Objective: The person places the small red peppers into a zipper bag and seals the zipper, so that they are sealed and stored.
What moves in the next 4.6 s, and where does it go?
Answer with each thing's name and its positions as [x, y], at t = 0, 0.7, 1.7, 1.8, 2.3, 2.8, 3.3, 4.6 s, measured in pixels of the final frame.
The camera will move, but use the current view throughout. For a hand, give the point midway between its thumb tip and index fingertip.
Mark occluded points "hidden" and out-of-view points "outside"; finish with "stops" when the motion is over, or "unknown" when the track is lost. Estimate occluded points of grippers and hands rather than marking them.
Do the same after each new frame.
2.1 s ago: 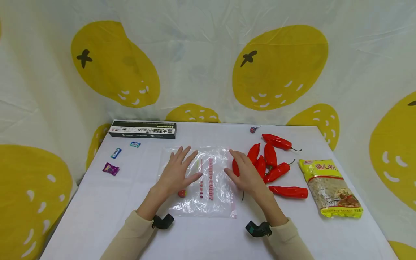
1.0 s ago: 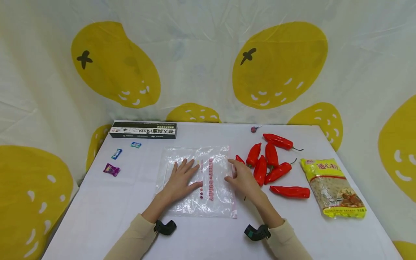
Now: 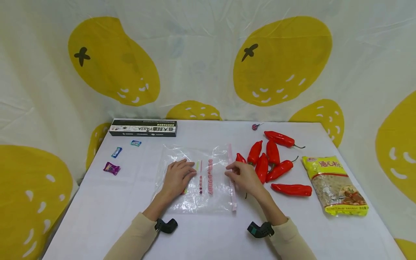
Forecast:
small red pepper: [240, 160] [240, 160] [243, 169] [242, 169] [243, 170] [241, 171] [243, 170] [213, 180]
left hand: [199, 174] [193, 165] stops
right hand: [231, 172] [231, 173] [249, 173] [250, 175] [251, 183] [250, 182] [255, 179] [229, 184]

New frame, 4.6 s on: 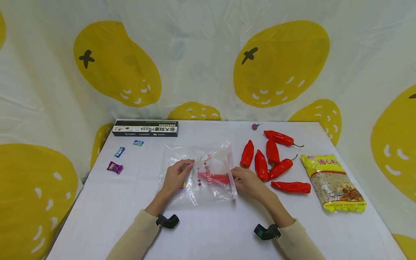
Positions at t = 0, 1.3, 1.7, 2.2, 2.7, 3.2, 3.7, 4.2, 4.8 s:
small red pepper: [214, 178] [205, 191] stops
small red pepper: [247, 155] [247, 155] [247, 155] [248, 153] [247, 152] [249, 154] [246, 164] [222, 170] [206, 178]
right hand: [230, 182] [235, 176] [244, 164] [249, 165] [249, 163] [259, 163] [259, 170] [238, 173] [222, 176]

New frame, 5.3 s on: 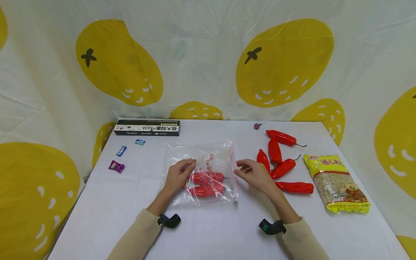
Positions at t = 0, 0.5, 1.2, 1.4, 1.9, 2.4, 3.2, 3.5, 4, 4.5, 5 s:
small red pepper: [263, 161] [263, 164] [263, 166] [259, 165] [254, 163] [232, 164] [209, 167] stops
right hand: [240, 169] [264, 169] [267, 174] [267, 174] [267, 171] [246, 168] [226, 166] [234, 164] [260, 157] [279, 155] [281, 159]

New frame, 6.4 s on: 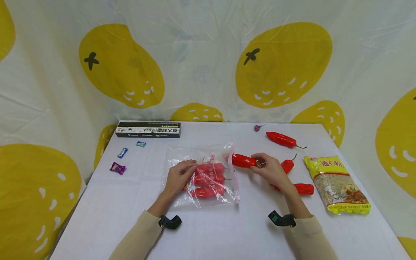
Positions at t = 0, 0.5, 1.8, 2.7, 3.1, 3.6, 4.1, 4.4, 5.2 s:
small red pepper: [242, 160] [221, 159] [209, 159] stops
small red pepper: [287, 166] [287, 166] [287, 166] [279, 173] [273, 168] [256, 162] [244, 159] [237, 158] [231, 156]
right hand: [256, 163] [240, 160] [270, 154] [293, 160] [293, 153] [275, 152] [260, 155] [253, 156] [248, 156]

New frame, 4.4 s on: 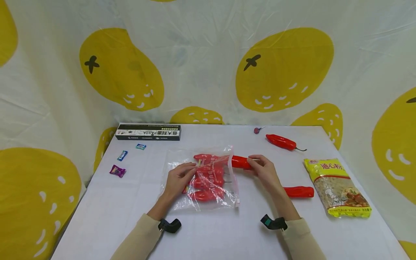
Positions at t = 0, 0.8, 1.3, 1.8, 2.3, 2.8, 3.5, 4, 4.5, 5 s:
small red pepper: [236, 161] [230, 158] [217, 154] [207, 154] stops
small red pepper: [281, 142] [281, 142] [281, 142] [281, 142] [281, 142] [281, 142] [281, 142] [278, 146] [269, 153] [250, 163]
right hand: [253, 159] [248, 159] [237, 157] [230, 157] [250, 157] [286, 150] [297, 144] [293, 149] [285, 156] [265, 164]

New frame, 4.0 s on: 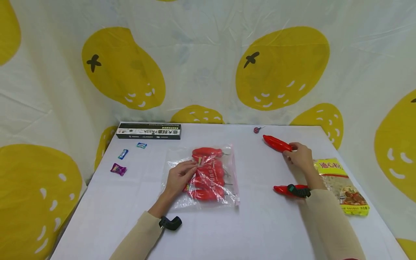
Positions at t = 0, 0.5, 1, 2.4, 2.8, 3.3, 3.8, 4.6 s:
small red pepper: [278, 144] [268, 151] [250, 161] [210, 160] stops
small red pepper: [286, 191] [286, 191] [286, 191] [286, 191] [286, 191] [286, 191] [286, 191] [290, 181]
right hand: [292, 148] [284, 155] [264, 162] [230, 163] [231, 163] [261, 166] [296, 179] [301, 188]

